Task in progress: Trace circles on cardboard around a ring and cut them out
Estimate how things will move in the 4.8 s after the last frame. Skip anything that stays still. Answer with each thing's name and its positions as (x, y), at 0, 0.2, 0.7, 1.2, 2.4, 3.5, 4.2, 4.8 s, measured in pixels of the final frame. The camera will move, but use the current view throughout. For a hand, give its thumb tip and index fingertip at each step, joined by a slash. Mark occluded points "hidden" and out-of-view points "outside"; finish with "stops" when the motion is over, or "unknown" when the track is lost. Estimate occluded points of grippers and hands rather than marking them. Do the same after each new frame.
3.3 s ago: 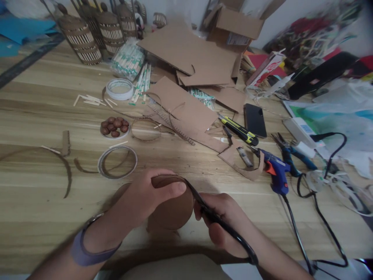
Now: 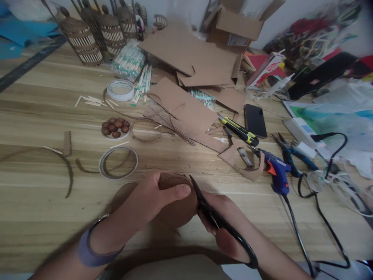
left hand: (194, 190)/(198, 200) (193, 189)/(195, 191) (193, 190)/(193, 192) (193, 189)/(191, 186) (196, 194)/(199, 192) (198, 199)/(203, 205) (190, 190)/(186, 192) (191, 191)/(186, 198)
right hand: (229, 245)/(200, 224) (222, 245)/(202, 223) (223, 248)/(196, 218) (216, 246)/(205, 221) (219, 254)/(206, 226) (213, 239)/(203, 226) (227, 235)/(205, 227) (226, 240)/(204, 226)

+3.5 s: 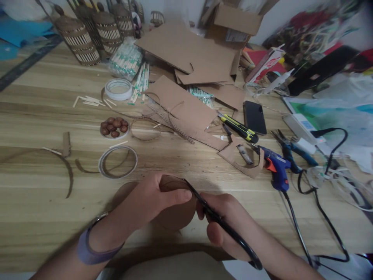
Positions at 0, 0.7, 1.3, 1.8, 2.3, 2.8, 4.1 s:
left hand: (197, 197)/(203, 203) (190, 188)/(186, 191) (190, 190)/(186, 196) (190, 191)/(187, 198) (192, 192)/(185, 199) (193, 199)/(192, 206) (191, 188)/(183, 198)
right hand: (213, 237)/(203, 223) (227, 232)/(205, 224) (225, 237)/(204, 224) (218, 241)/(205, 226) (208, 235)/(208, 227) (222, 243)/(205, 226) (213, 243)/(203, 221)

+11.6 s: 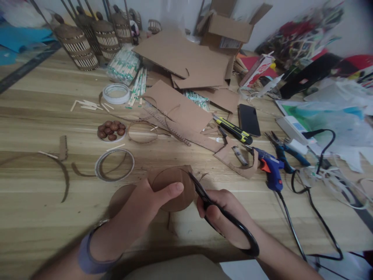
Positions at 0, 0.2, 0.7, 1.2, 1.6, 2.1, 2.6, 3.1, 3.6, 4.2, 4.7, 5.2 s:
round brown cardboard piece: (173, 185) hidden hidden hidden (175, 191) stops
right hand: (207, 210)/(206, 222) (208, 212)/(205, 221) (223, 227)/(202, 217) (235, 225)/(202, 218) (253, 218)/(204, 221) (237, 217)/(202, 220) (231, 214)/(204, 221) (225, 212)/(205, 223) (223, 213)/(208, 224) (222, 218)/(210, 225) (240, 225)/(202, 222) (234, 228)/(203, 223)

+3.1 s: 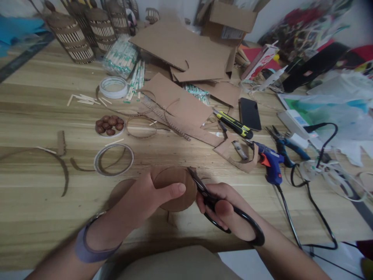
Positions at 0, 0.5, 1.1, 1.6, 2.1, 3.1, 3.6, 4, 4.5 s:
right hand: (224, 204)/(205, 215) (222, 205)/(208, 216) (221, 209)/(210, 218) (239, 216)/(202, 214) (233, 219)/(202, 215) (219, 211)/(207, 216) (213, 208)/(206, 216) (210, 215)/(204, 216) (209, 228)/(197, 210)

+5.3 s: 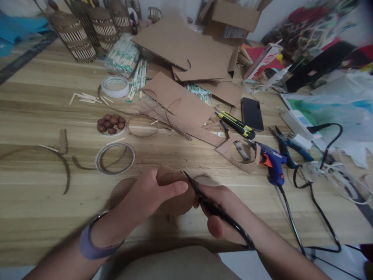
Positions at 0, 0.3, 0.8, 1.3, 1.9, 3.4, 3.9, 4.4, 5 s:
left hand: (189, 183)/(186, 181) (190, 185)/(188, 185) (191, 187)/(191, 189) (191, 189)/(191, 196) (191, 194)/(190, 198) (187, 181)/(180, 178) (188, 182)/(183, 183) stops
right hand: (217, 233)/(197, 211) (216, 231)/(198, 212) (214, 216)/(204, 218) (213, 217)/(205, 219) (212, 219)/(205, 222) (202, 225)/(199, 212) (209, 230)/(197, 212) (208, 219)/(200, 217) (204, 219)/(201, 219)

